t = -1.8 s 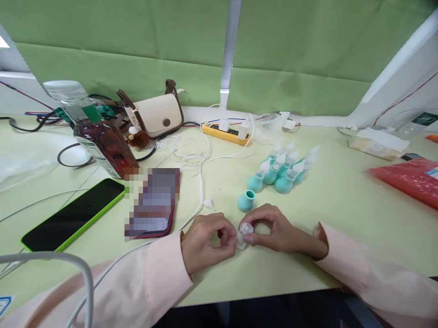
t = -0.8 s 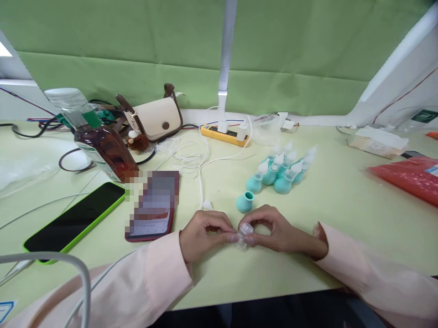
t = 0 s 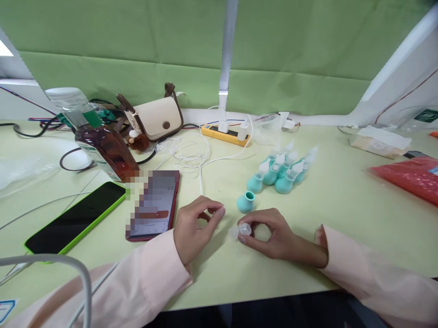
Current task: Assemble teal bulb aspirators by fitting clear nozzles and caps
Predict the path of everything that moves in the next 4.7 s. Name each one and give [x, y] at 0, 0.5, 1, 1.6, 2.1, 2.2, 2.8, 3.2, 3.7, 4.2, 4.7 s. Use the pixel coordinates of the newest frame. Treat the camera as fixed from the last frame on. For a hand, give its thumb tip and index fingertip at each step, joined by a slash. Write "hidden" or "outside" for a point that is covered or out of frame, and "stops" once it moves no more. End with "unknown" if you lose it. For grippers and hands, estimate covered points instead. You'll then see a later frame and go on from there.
clear plastic connector: [242, 231] [240, 227] [239, 221] [224, 209] [224, 208] [222, 203] [220, 198] [219, 194] [217, 187] stops
teal aspirator bulb: [255, 184] [255, 184] [255, 184] [255, 184] [255, 184] [255, 184] [255, 184] [271, 205] [250, 244] [252, 251] [255, 255]
white pointed nozzle tip: [264, 167] [264, 167] [264, 167] [264, 167] [264, 167] [264, 167] [266, 168] [335, 208] [232, 240] [226, 239] [217, 221]
clear plastic connector: [260, 175] [260, 175] [260, 175] [260, 175] [260, 175] [260, 175] [279, 189] [302, 206] [241, 242] [239, 246] [239, 253]
left hand: [223, 210]/[225, 212] [222, 211]/[227, 212] [215, 207]/[221, 207] [209, 207]/[221, 199] [227, 231]/[239, 223] [228, 229]/[236, 220] [230, 226]/[236, 207] [228, 231]/[235, 215] [245, 254]/[228, 239] [240, 240]/[223, 254] [228, 215]/[215, 234]
right hand: [242, 236]/[240, 232] [241, 234]/[235, 227] [238, 228]/[241, 223] [242, 228]/[236, 224] [274, 195]/[286, 198] [273, 186]/[291, 176] [260, 184]/[252, 174] [283, 210]/[327, 216] [238, 252]/[233, 242] [238, 256]/[236, 250] [240, 258]/[240, 253]

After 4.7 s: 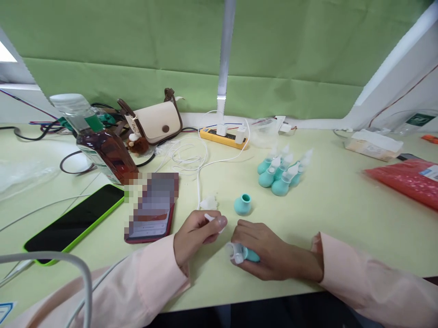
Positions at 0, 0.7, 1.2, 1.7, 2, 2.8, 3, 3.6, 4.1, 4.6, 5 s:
teal aspirator bulb: [251, 255] [252, 239] [252, 244] [246, 260] [248, 256] [246, 259] [249, 261] [253, 260] [253, 243] [249, 252] [253, 252]
white pointed nozzle tip: [214, 221] [213, 210] [212, 203] stops
clear plastic connector: [236, 253] [236, 233] [237, 232] [238, 232] [240, 229] [237, 230] [239, 229] [242, 227] [235, 235] [227, 250] [235, 254]
left hand: [225, 216]/[212, 235] [217, 215]/[219, 200] [235, 240]/[239, 228] [238, 242]/[234, 238] [236, 234]/[240, 237] [229, 237]/[231, 240] [233, 235]/[229, 238] [219, 220]/[219, 227] [221, 222]/[225, 220] [244, 259]/[223, 260] [240, 237]/[224, 259]
right hand: [237, 258]/[237, 254] [237, 241]/[239, 231] [245, 233]/[242, 243] [236, 250]/[248, 243] [237, 244]/[251, 241] [236, 243]/[250, 241] [238, 242]/[248, 241] [241, 241]/[251, 241] [239, 244]/[239, 234] [235, 266]/[235, 252] [239, 277]/[244, 264]

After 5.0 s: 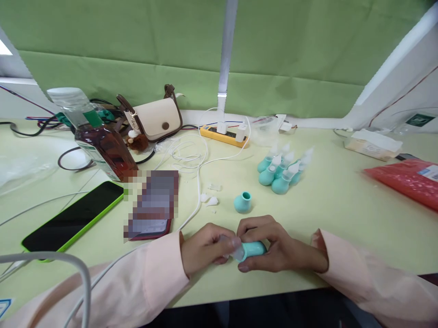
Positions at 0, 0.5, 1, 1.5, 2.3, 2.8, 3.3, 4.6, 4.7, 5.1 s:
teal aspirator bulb: [253, 250] [293, 189] [251, 183] [248, 185] stops
clear plastic connector: [237, 251] [221, 226] [224, 214] [227, 204] stops
teal aspirator bulb: [266, 178] [266, 178] [266, 178] [266, 178] [269, 170] [245, 255] hidden hidden hidden [251, 246]
white pointed nozzle tip: [276, 160] [276, 160] [276, 160] hidden hidden [250, 235] [224, 227] [219, 206] stops
clear plastic connector: [272, 168] [272, 168] hidden hidden [289, 169] [262, 203] [236, 235] [235, 234] [234, 233] [231, 223]
left hand: [241, 235]/[225, 257] [221, 226]/[224, 221] [215, 218]/[219, 208] [212, 218]/[215, 217] [219, 219]/[219, 217] [236, 245]/[238, 227] [233, 222]/[217, 241] [217, 208]/[220, 206] [218, 210]/[221, 206] [233, 225]/[239, 222]
right hand: [240, 274]/[244, 262] [312, 197]/[294, 182] [257, 182]/[253, 175] [264, 181]/[263, 173] [284, 179]/[271, 178] [245, 265]/[236, 274] [238, 268]/[240, 272] [241, 266]/[241, 272] [242, 264]/[240, 271] [250, 265]/[234, 267]

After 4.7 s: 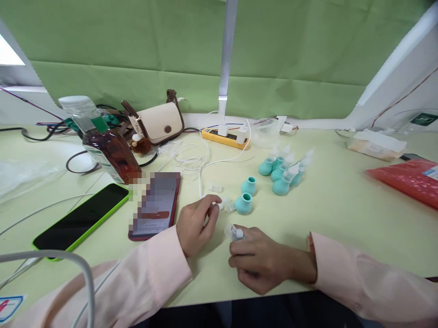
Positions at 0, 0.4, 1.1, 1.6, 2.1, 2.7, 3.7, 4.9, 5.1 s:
teal aspirator bulb: hidden [252, 245] [252, 236] [252, 234] [247, 230] [252, 231] [263, 233] [248, 240] [248, 240]
clear plastic connector: [235, 233] [231, 223] [231, 220] [232, 213] [231, 211] [230, 214] [245, 211] [226, 240] [226, 240]
left hand: [219, 210]/[223, 206] [234, 225]/[239, 222] [233, 233]/[220, 223] [231, 225]/[232, 229] [228, 220]/[227, 221] [229, 224]/[225, 229] [216, 218]/[217, 225] [235, 228]/[222, 249] [235, 230]/[222, 250]
right hand: [243, 264]/[242, 271] [250, 264]/[235, 265] [243, 240]/[243, 220] [240, 236]/[243, 219] [237, 232]/[237, 216] [248, 239]/[245, 216] [262, 245]/[258, 219] [235, 251]/[235, 241] [238, 252]/[240, 245]

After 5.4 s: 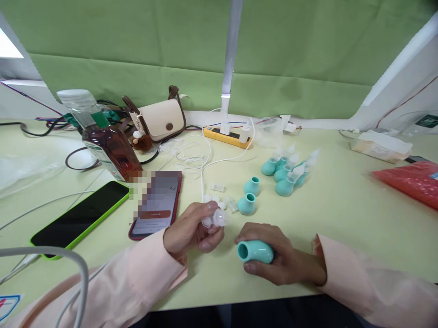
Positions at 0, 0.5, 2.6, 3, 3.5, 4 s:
teal aspirator bulb: [256, 251] [274, 207] [275, 217] stops
clear plastic connector: [217, 219] [228, 232] hidden hidden hidden hidden
teal aspirator with white nozzle: [286, 185] hidden hidden [229, 232] [241, 245] [245, 245]
left hand: [218, 203]/[211, 233] [228, 236]/[227, 230] [250, 272]/[252, 235] [236, 239]/[238, 224] [238, 238]/[222, 238] [230, 234]/[231, 243]
right hand: [247, 267]/[243, 249] [274, 203]/[271, 196] unknown

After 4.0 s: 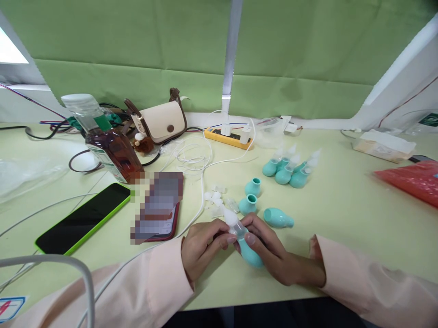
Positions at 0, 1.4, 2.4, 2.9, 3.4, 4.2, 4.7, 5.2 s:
teal aspirator with white nozzle: [247, 247] [247, 237] [247, 241] [247, 244] [246, 243] [244, 241] [245, 233] [245, 235]
left hand: [232, 235]/[233, 245] [229, 216]/[231, 220] [226, 229]/[232, 228] [226, 236]/[231, 228] [227, 236]/[231, 229] [238, 235]/[237, 241] [234, 231]/[231, 233] [234, 228]/[229, 232]
right hand: [246, 233]/[239, 238] [244, 218]/[243, 226] [242, 218]/[239, 231] [243, 223]/[242, 237] unknown

